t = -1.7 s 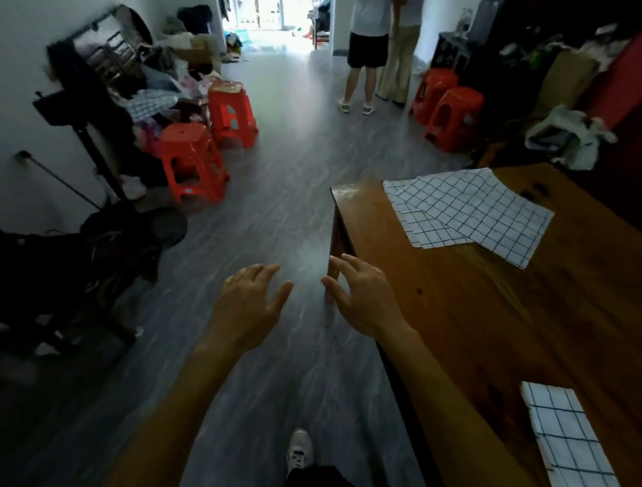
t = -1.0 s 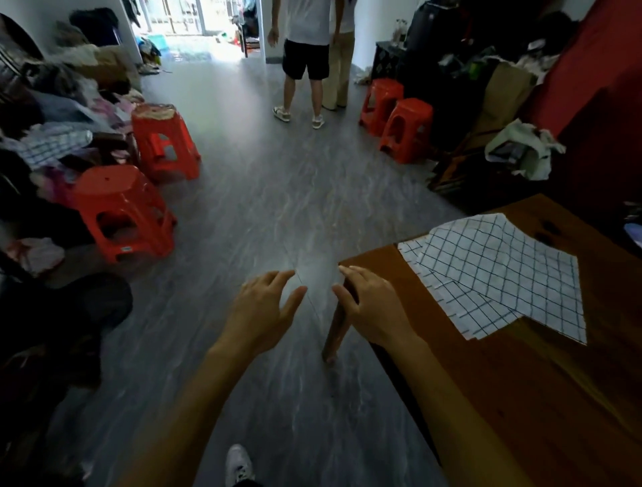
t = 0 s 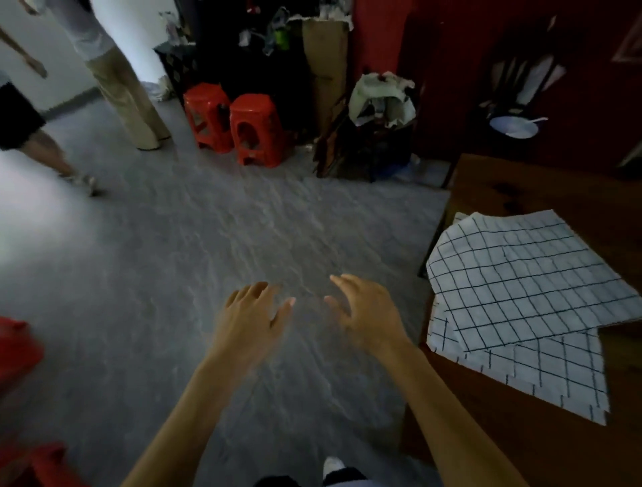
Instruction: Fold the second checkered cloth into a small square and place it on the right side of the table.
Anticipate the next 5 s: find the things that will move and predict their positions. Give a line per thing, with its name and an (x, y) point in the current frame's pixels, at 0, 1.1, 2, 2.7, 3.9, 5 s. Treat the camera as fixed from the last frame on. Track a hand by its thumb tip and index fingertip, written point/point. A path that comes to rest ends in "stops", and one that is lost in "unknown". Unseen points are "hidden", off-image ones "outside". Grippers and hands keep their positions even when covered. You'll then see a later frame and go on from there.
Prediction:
white checkered cloth: (522, 278) (522, 278) (522, 278) (506, 253) (556, 303) (559, 303)
left hand: (292, 298)/(280, 289) (423, 237)/(431, 240) (429, 269)/(440, 267) (457, 216)/(465, 214) outside outside
right hand: (327, 295)/(333, 273) (439, 258)/(458, 260) (423, 279)/(446, 283) (452, 245)/(460, 245) outside outside

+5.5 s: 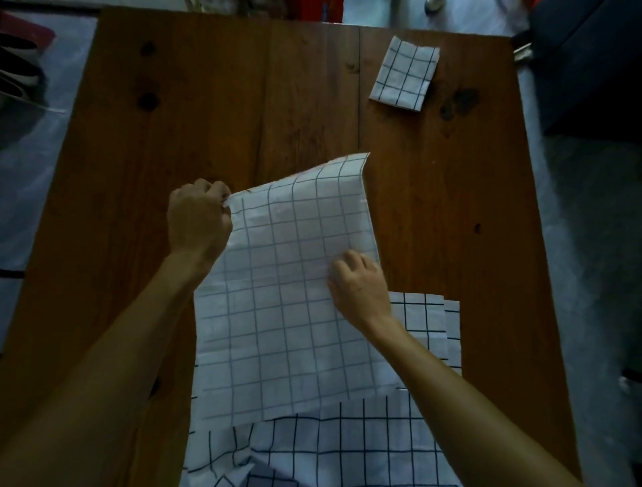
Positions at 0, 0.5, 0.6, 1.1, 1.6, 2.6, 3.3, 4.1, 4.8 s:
white checkered cloth: (291, 296) (297, 301) (296, 307) (289, 320) (293, 338) (298, 346) (293, 346) (296, 345) (297, 349)
left hand: (225, 204)/(223, 192) (217, 236)/(224, 221) (210, 259)/(217, 241) (231, 365)/(235, 356) (241, 423)/(240, 395) (284, 306)/(260, 273) (239, 315)/(214, 288) (260, 304)/(238, 272) (283, 307)/(267, 277)
right hand: (330, 278)/(336, 267) (328, 225)/(332, 176) (334, 221)/(318, 180) (343, 331)/(337, 330) (350, 392)/(342, 373) (298, 307)/(304, 271) (318, 297)/(326, 266) (307, 297)/(309, 268) (276, 304)/(279, 273)

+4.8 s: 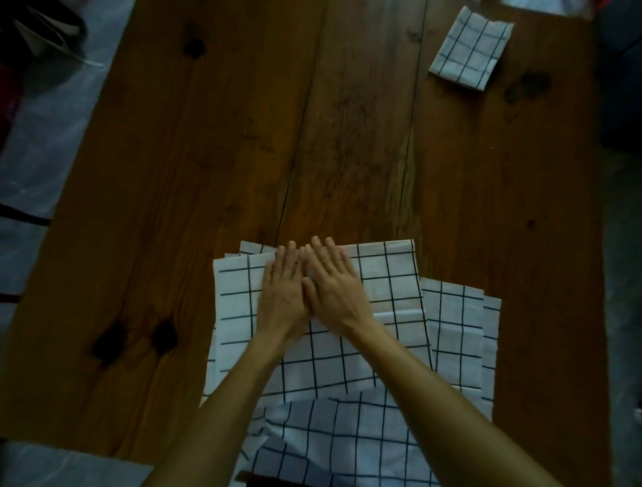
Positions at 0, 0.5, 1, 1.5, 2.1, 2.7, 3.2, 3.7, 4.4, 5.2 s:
white checkered cloth: (319, 326) (320, 324) (321, 327) (314, 303) (365, 424) (453, 453) (494, 446) (495, 400) (499, 370) (513, 383)
left hand: (313, 279)/(299, 246) (299, 269)/(288, 244) (303, 255)/(307, 256) (319, 226)/(330, 218) (367, 360)/(366, 319) (464, 409)/(459, 374) (420, 421)/(405, 383) (395, 362)/(396, 351) (449, 320)/(432, 314) (573, 336)/(542, 302)
right hand: (306, 275)/(312, 244) (346, 264)/(356, 239) (328, 260)/(324, 246) (325, 241)/(325, 256) (379, 337)/(364, 352) (480, 400)/(464, 384) (615, 383)/(598, 406) outside/(621, 345) outside/(635, 319) (581, 310)/(554, 303)

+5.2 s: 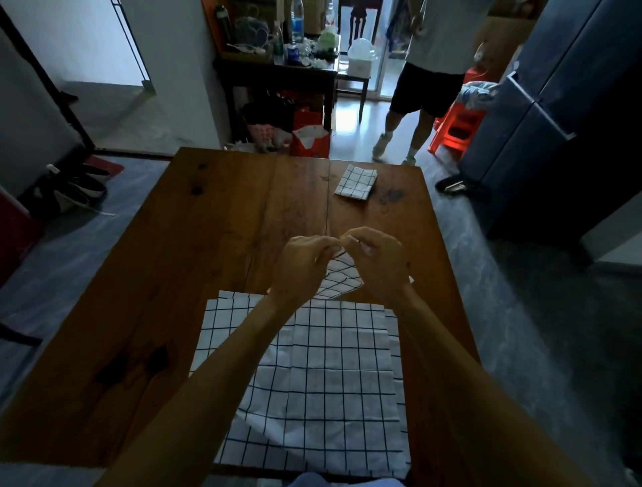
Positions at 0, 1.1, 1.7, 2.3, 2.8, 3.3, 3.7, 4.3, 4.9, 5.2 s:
white checkered cloth: (338, 278) (331, 323) (332, 336) (332, 337) (337, 339) (344, 340) (342, 342) (342, 339) (347, 304) (336, 309)
left hand: (339, 242)/(340, 243) (294, 286)/(295, 286) (323, 317)/(319, 297) (324, 320)/(319, 298) (325, 317)/(320, 299) (338, 311)/(342, 306) (338, 318)/(341, 305) (340, 307)/(341, 305) (325, 290)/(327, 289) (318, 282)/(322, 284)
right hand: (345, 237)/(340, 240) (378, 273)/(377, 276) (327, 324)/(326, 304) (324, 317)/(325, 300) (366, 324)/(375, 307) (370, 327)/(384, 307) (368, 323)/(381, 302) (371, 313)/(374, 309) (364, 293)/(370, 304) (361, 298)/(354, 301)

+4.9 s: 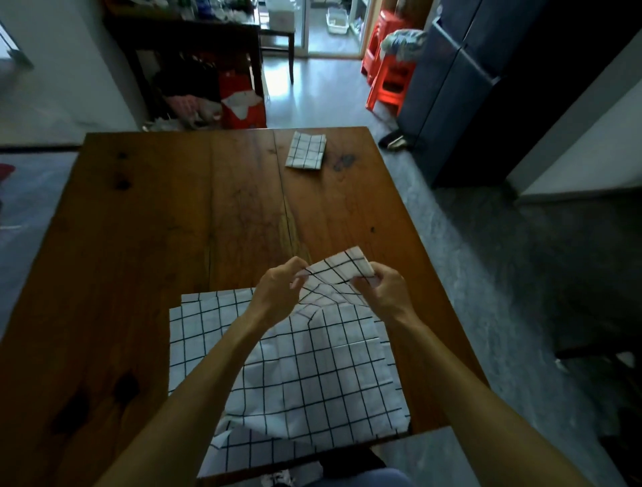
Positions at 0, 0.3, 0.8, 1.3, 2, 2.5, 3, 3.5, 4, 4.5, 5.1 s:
white checkered cloth: (329, 284) (321, 293) (335, 292) (349, 296) (337, 296) (348, 284) (326, 280) (332, 276) (352, 285) (334, 327) (326, 353)
left hand: (303, 274)/(305, 272) (296, 269)/(300, 269) (327, 267)/(346, 265) (341, 255)/(341, 253) (325, 261)/(332, 258) (316, 266)/(309, 265) (302, 254)/(301, 244) (302, 243)/(305, 242) (354, 255)/(347, 247) (299, 285)/(301, 286) (306, 351)/(302, 323)
right hand: (348, 271)/(352, 279) (345, 276)/(339, 281) (351, 269)/(344, 251) (352, 261)/(348, 263) (363, 282)/(360, 270) (364, 259)/(356, 261) (348, 250)/(344, 247) (355, 243)/(351, 242) (346, 257)/(340, 254) (349, 299)/(348, 302) (330, 325)/(331, 324)

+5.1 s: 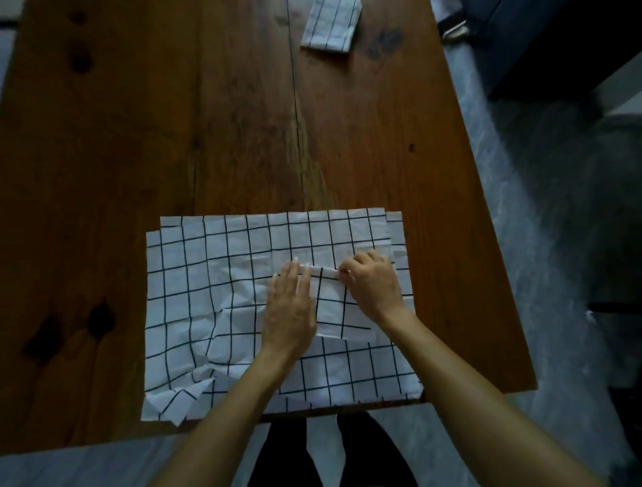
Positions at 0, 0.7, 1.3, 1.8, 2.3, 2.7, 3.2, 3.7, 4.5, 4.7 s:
white checkered cloth: (333, 303) (333, 302) (333, 302) (331, 302) (325, 310) (334, 250) (334, 235) (295, 247) (480, 367) (630, 467)
left hand: (309, 298)/(306, 265) (317, 302)/(297, 264) (316, 302)/(296, 263) (318, 301)/(298, 263) (309, 283)/(312, 279) (311, 244)/(299, 225) (297, 205)/(286, 220) (252, 205)/(245, 227) (447, 340)/(447, 344) (598, 436)/(595, 434)
right hand: (341, 271)/(343, 269) (355, 295)/(371, 269) (352, 291)/(364, 264) (347, 298)/(356, 270) (343, 296)/(347, 262) (358, 235)/(349, 237) (371, 200)/(356, 202) (349, 198)/(334, 194) (531, 376)/(535, 336) outside

